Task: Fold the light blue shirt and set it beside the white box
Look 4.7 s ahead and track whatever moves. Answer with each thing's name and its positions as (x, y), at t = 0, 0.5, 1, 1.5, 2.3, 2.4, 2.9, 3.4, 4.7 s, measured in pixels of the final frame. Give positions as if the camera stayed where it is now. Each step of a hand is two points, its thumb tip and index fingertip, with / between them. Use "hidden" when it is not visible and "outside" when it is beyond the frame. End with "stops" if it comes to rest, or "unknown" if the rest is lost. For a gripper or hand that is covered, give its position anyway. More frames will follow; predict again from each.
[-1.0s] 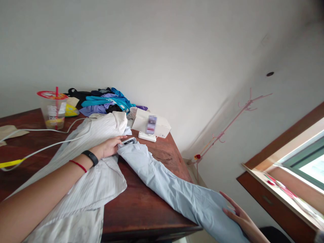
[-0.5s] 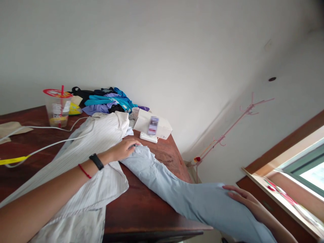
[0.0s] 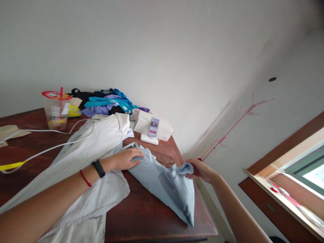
light blue shirt: (165, 182) (159, 182) (156, 178) (152, 177) (159, 180) (160, 180) (147, 168) (142, 173) (145, 174)
left hand: (141, 162)/(146, 159) (142, 167)/(148, 165) (143, 177)/(148, 164) (141, 178)/(147, 165) (145, 205)/(155, 185) (146, 202)/(156, 183) (142, 195)/(153, 184) unknown
right hand: (184, 161)/(183, 168) (164, 167)/(163, 165) (154, 176)/(156, 162) (154, 183)/(155, 168) (185, 197)/(190, 187) (186, 195)/(190, 185) (166, 157)/(167, 162) (132, 156)/(133, 159) (154, 160)/(154, 159)

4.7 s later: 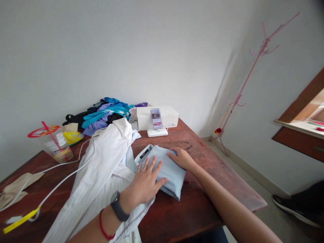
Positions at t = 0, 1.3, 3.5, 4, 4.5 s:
light blue shirt: (165, 170) (179, 143) (189, 141) stops
left hand: (166, 179)/(163, 162) (164, 170)/(160, 155) (161, 171)/(164, 173) (158, 178)/(163, 177) outside
right hand: (168, 153)/(168, 151) (188, 135)/(184, 135) unknown

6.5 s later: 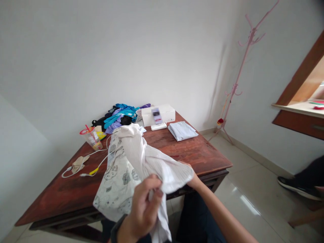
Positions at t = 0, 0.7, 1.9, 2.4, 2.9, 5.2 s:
white striped shirt: (152, 165) (155, 181) (162, 169) (161, 171) (163, 172) (160, 168)
left hand: (160, 189)/(163, 187) (156, 164)/(154, 163) (157, 143)/(154, 151) (152, 142)/(150, 148) (147, 137)/(146, 140) unknown
right hand: (174, 169)/(172, 169) (170, 171)/(169, 171) (156, 137)/(155, 141) (154, 139)/(155, 144) (161, 135)/(160, 136) (162, 136)/(160, 136)

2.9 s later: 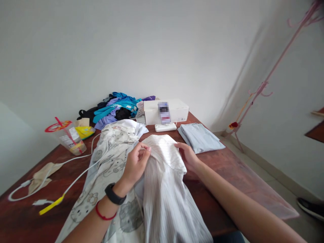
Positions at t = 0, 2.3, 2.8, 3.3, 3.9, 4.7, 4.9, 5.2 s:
white striped shirt: (167, 192) (160, 189) (163, 190) (158, 189) (160, 192) (164, 198) (163, 195) (163, 200)
right hand: (173, 146)/(171, 147) (174, 147)/(171, 146) (168, 153)/(171, 160) (174, 145)/(182, 153) (172, 148)/(173, 143) (172, 152)/(169, 148) (173, 149)/(170, 147) (171, 146)/(172, 142)

